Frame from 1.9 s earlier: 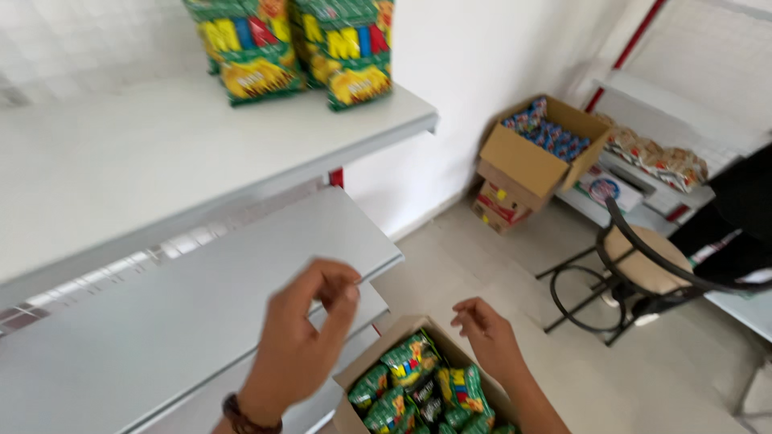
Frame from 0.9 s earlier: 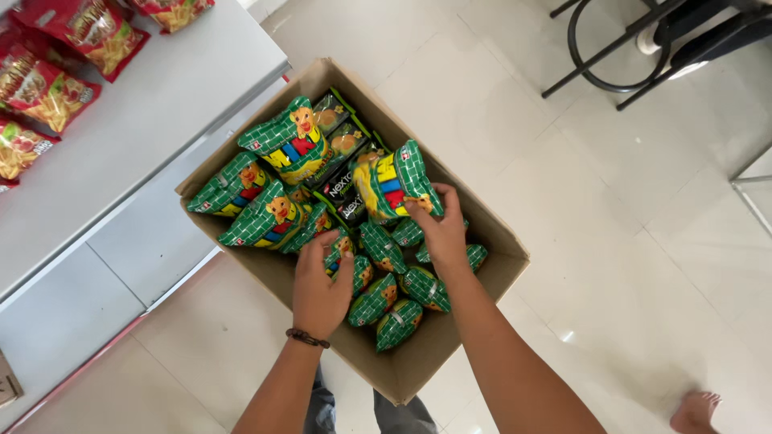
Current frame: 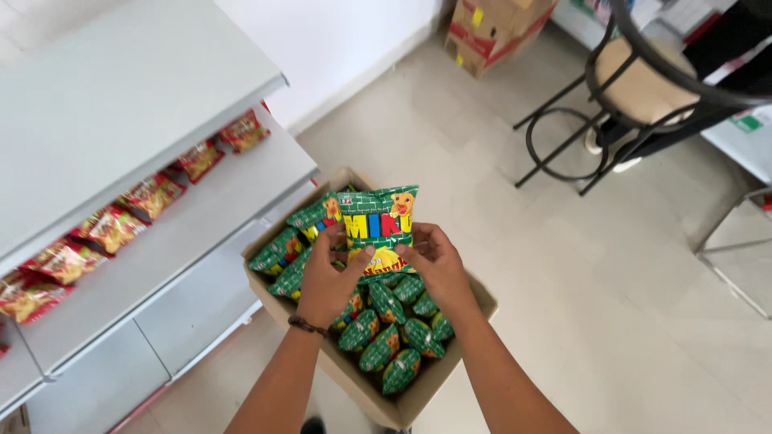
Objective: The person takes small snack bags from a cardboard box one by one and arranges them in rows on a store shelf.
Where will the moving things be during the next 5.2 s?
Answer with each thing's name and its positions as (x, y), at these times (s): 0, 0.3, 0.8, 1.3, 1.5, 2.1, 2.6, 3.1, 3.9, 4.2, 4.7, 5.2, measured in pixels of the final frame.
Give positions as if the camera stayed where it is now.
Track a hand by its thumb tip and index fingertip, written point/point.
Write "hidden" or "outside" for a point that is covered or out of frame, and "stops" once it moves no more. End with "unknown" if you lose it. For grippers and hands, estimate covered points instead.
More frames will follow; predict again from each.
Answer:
green Miku snack bag: (378, 229) (317, 119) hidden hidden hidden hidden hidden hidden hidden hidden hidden hidden
green Miku snack bag: (422, 338) (422, 338) (422, 338) (422, 338) (422, 338) (422, 338) (422, 338) (422, 338) (415, 325) (419, 315) (361, 243) outside
left hand: (371, 242)/(343, 229) (293, 147)/(237, 113) unknown
right hand: (391, 248)/(406, 226) (344, 153)/(378, 105) unknown

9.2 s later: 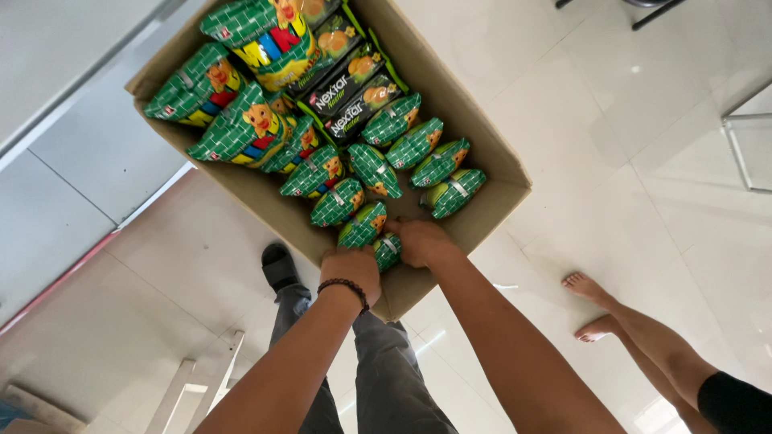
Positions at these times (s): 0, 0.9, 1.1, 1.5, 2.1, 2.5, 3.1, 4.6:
green Miku snack bag: (386, 251) (391, 148) (404, 103) hidden hidden hidden hidden hidden
left hand: (369, 273)/(364, 261) (384, 135)/(355, 125) (414, 129)/(364, 92) unknown
right hand: (408, 250)/(384, 221) (407, 167)/(417, 142) (427, 135)/(440, 94) unknown

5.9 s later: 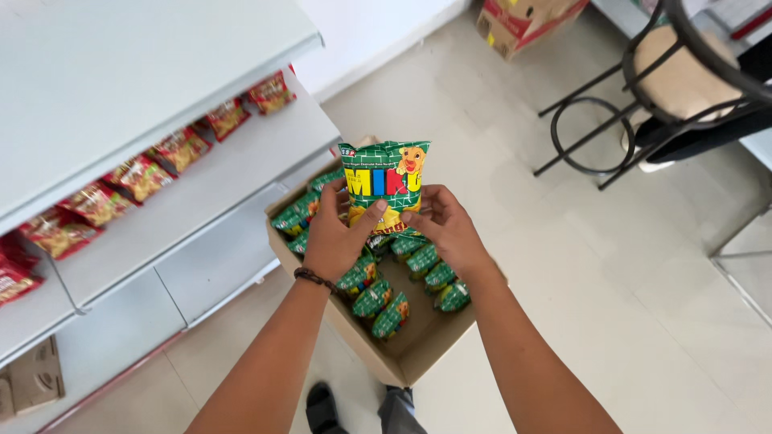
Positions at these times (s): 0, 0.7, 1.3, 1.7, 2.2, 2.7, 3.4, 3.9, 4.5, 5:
green Miku snack bag: (384, 187) outside outside outside outside outside stops
green Miku snack bag: (391, 316) (391, 316) (391, 316) (391, 316) (391, 316) (391, 316) (391, 316) (385, 313) (396, 280) (393, 220)

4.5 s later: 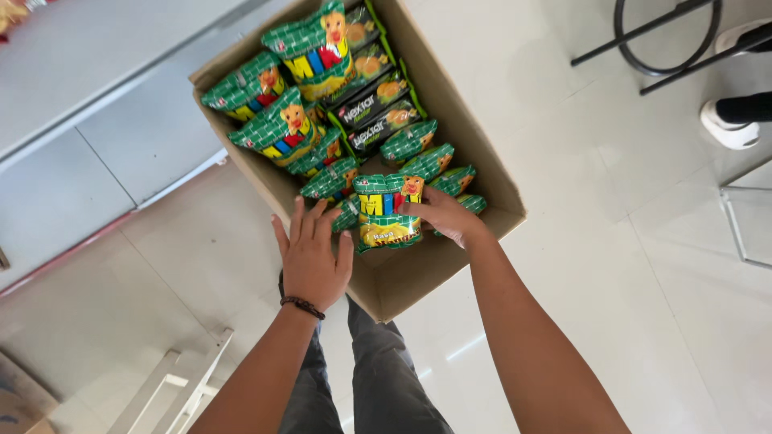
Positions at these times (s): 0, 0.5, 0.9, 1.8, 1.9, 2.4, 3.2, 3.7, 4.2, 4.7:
green Miku snack bag: (388, 211) (398, 146) hidden hidden hidden hidden hidden hidden hidden hidden
green Miku snack bag: (470, 205) (470, 205) (470, 205) (470, 205) (470, 205) (470, 205) (470, 205) (443, 208) (438, 217) (414, 198)
left hand: (344, 232)/(340, 214) (385, 137)/(344, 111) unknown
right hand: (387, 208)/(403, 193) (432, 161)/(442, 127) unknown

